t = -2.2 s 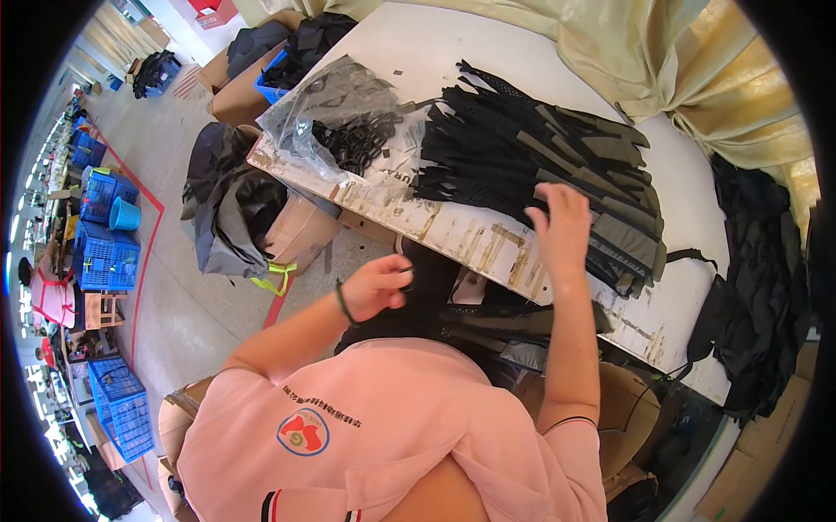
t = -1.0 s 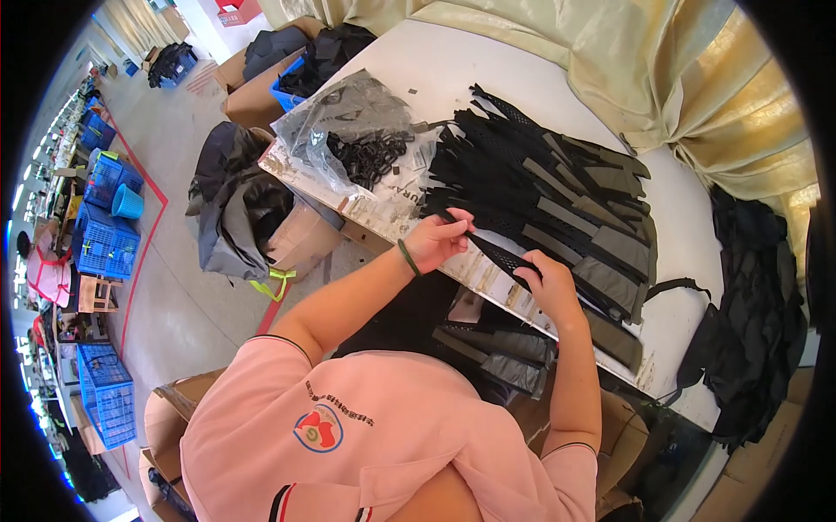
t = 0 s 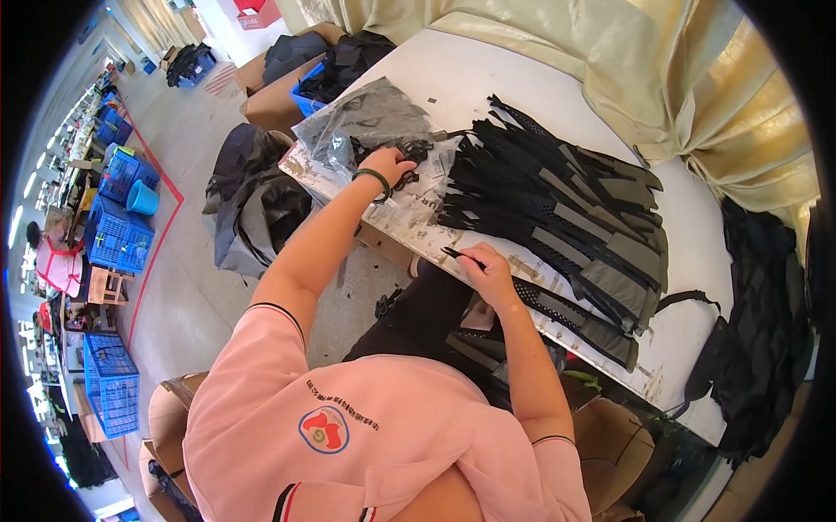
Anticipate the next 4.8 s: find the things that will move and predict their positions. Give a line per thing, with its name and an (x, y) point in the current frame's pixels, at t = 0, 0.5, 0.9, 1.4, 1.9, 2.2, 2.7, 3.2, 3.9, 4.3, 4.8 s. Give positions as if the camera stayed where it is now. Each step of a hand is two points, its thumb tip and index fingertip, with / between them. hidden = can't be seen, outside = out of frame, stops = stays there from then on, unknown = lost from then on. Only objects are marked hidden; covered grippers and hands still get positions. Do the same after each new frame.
black plastic buckle: (406, 162) (413, 164) (460, 247) (463, 261) (475, 261) (483, 257) (483, 260) (498, 261) (500, 261) (497, 260) (495, 268)
left hand: (414, 168)/(400, 159) (422, 174)/(413, 170) (452, 234)/(462, 244) (463, 244)/(469, 253) (478, 244)/(481, 250) (486, 244)/(485, 252) (480, 251)/(478, 250) (484, 268)/(489, 262) (491, 271)/(496, 257) (487, 270)/(491, 255) (487, 279)/(492, 265)
right hand: (465, 260)/(463, 255) (469, 252)/(467, 249) (482, 253)/(474, 251) (476, 271)/(471, 266) (482, 264)/(481, 255) (493, 263)/(492, 258) (481, 275)/(497, 263) (491, 272)/(508, 269) (502, 267)/(518, 271) (507, 271)/(515, 259) (508, 267)/(505, 257)

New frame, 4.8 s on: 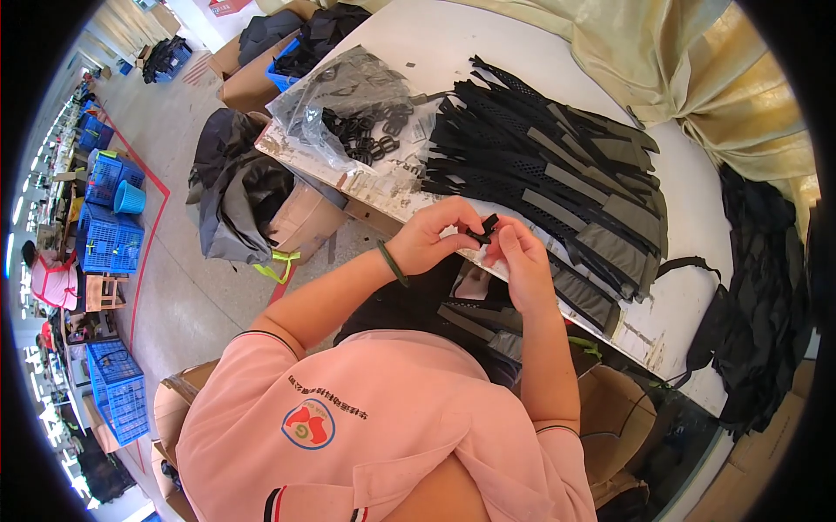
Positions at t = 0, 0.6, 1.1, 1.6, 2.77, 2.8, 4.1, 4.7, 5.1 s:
black and grey mesh strap: (559, 274) (559, 277) (478, 320) stops
black and grey mesh strap: hidden hidden (557, 219) (533, 263) (542, 275) (542, 275) (554, 284) (550, 287) (552, 276)
black plastic buckle: (482, 234) (473, 262) hidden hidden hidden hidden hidden hidden hidden
black plastic buckle: hidden hidden hidden hidden (428, 201) (431, 205) (452, 236) (460, 225) (470, 231)
left hand: (474, 246)/(479, 231) (465, 272)/(469, 254) (389, 253)/(384, 239) (452, 208)/(454, 206) (419, 196)/(426, 186) (423, 200)/(430, 192) (449, 224)/(448, 231) (456, 217)/(454, 223) (467, 217)/(461, 218)
right hand: (496, 233)/(493, 222) (489, 227)/(483, 226) (559, 230)/(558, 215) (552, 286)/(548, 271) (456, 226)/(454, 215) (456, 228)/(454, 217) (468, 247)/(466, 241) (471, 237)/(467, 230) (472, 242)/(484, 229)

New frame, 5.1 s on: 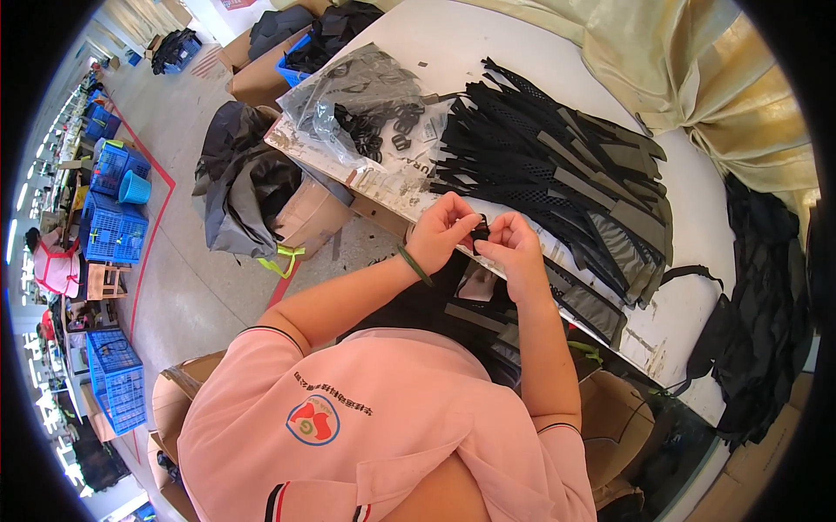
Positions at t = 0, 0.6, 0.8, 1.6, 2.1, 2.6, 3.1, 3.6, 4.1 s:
black and grey mesh strap: (559, 279) (561, 283) (563, 282) (486, 321) stops
black and grey mesh strap: hidden hidden hidden (550, 241) (542, 261) (547, 287) (561, 295) stops
black plastic buckle: (479, 232) (487, 237) (487, 253) hidden hidden hidden hidden hidden hidden
black plastic buckle: hidden hidden hidden hidden hidden (401, 135) (444, 198) (458, 226) (463, 239)
left hand: (477, 218)/(471, 218) (481, 254)/(485, 235) (480, 267)/(483, 253) (466, 211)/(479, 223) (446, 205)/(441, 202) (405, 146)/(394, 137) (436, 184)/(440, 187) (455, 212)/(464, 221) (462, 222)/(467, 228)
right hand: (481, 243)/(494, 231) (501, 230)/(502, 228) (496, 232)/(492, 234) (565, 252)/(565, 244) (514, 245)/(520, 227) (457, 229)/(453, 219) (478, 228)/(474, 224) (482, 240)/(474, 237) (473, 249)/(467, 247)

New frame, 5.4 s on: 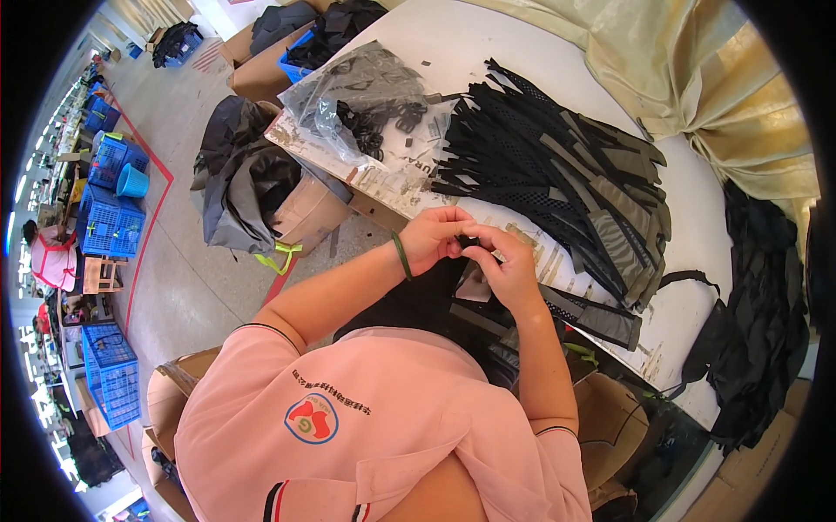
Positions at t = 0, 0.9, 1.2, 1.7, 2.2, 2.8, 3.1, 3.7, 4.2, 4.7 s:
black and grey mesh strap: (559, 303) (560, 289) (562, 291) (567, 294) (493, 321) (485, 322) stops
black and grey mesh strap: hidden hidden hidden hidden (591, 223) (540, 295) (537, 298) (547, 265) (543, 276) (548, 276)
black plastic buckle: (468, 241) (487, 238) (490, 245) (484, 254) (383, 254) hidden hidden hidden hidden hidden
left hand: (469, 224)/(471, 228) (486, 227)/(479, 224) (487, 253)/(490, 235) (481, 261)/(490, 247) (395, 255)/(390, 242) (508, 190)/(512, 201) (532, 203)/(525, 206) (437, 194)/(434, 192) (386, 149)/(385, 141) (378, 160)/(380, 153)
right hand: (472, 252)/(477, 242) (486, 246)/(502, 240) (501, 236)/(515, 238) (497, 235)/(495, 233) (588, 222)/(595, 209) (550, 310)/(542, 299) (541, 319)/(533, 308) (548, 269)/(550, 249) (456, 227)/(457, 222) (458, 221)/(457, 215)

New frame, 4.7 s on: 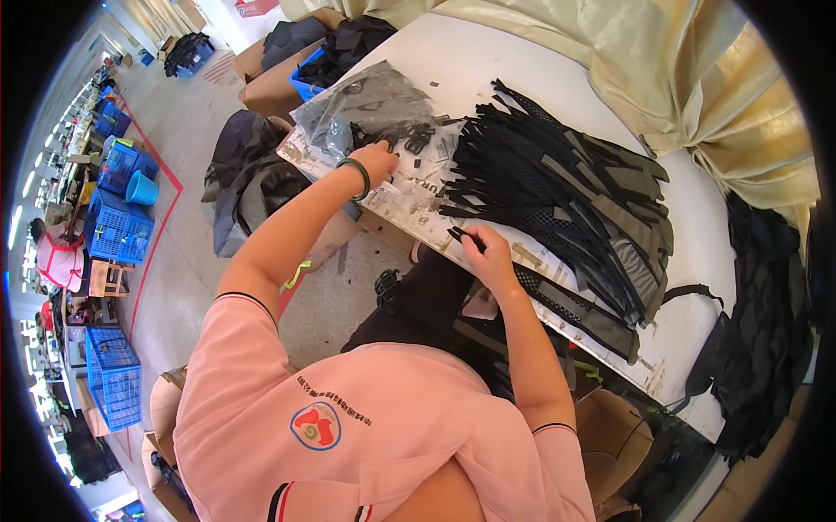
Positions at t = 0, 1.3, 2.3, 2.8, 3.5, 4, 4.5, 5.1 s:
black and grey mesh strap: (551, 294) (559, 303) (560, 318) (558, 320) (560, 322) (562, 312) (561, 310) (567, 310)
black plastic buckle: (391, 151) (431, 164) (482, 237) (482, 237) (484, 241) (483, 239) (489, 251) (489, 269)
left hand: (386, 180)/(389, 173) (428, 176)/(431, 165) (471, 248)/(476, 234) (470, 247)/(475, 233) (469, 245)/(475, 242) (481, 238)/(478, 239) (483, 245)/(480, 239) (481, 280)/(492, 266)
right hand: (465, 241)/(463, 235) (466, 235)/(464, 233) (490, 245)/(482, 245) (489, 246)/(481, 243) (493, 247)/(491, 239) (487, 259)/(486, 253) (483, 259)/(501, 255) (500, 252)/(497, 250)

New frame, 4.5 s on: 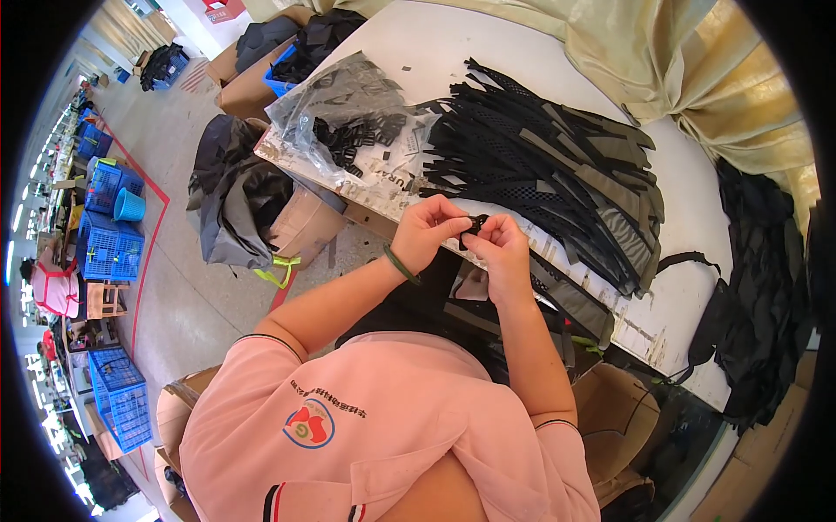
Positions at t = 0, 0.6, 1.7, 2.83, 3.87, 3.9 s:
black and grey mesh strap: (549, 283) (556, 284) (473, 318) stops
black and grey mesh strap: hidden hidden (525, 262) (545, 273) (551, 284) (551, 284)
black plastic buckle: (472, 230) (473, 248) hidden hidden hidden hidden
left hand: (464, 223)/(461, 218) (466, 259)/(476, 244) (464, 179)/(470, 183) (358, 179)/(361, 171) (439, 197)/(445, 207) (438, 198)/(444, 207)
right hand: (467, 238)/(485, 233) (483, 229)/(480, 227) (547, 294)/(540, 278) (458, 226)/(453, 218) (465, 230)/(458, 220) (464, 230)/(457, 221)

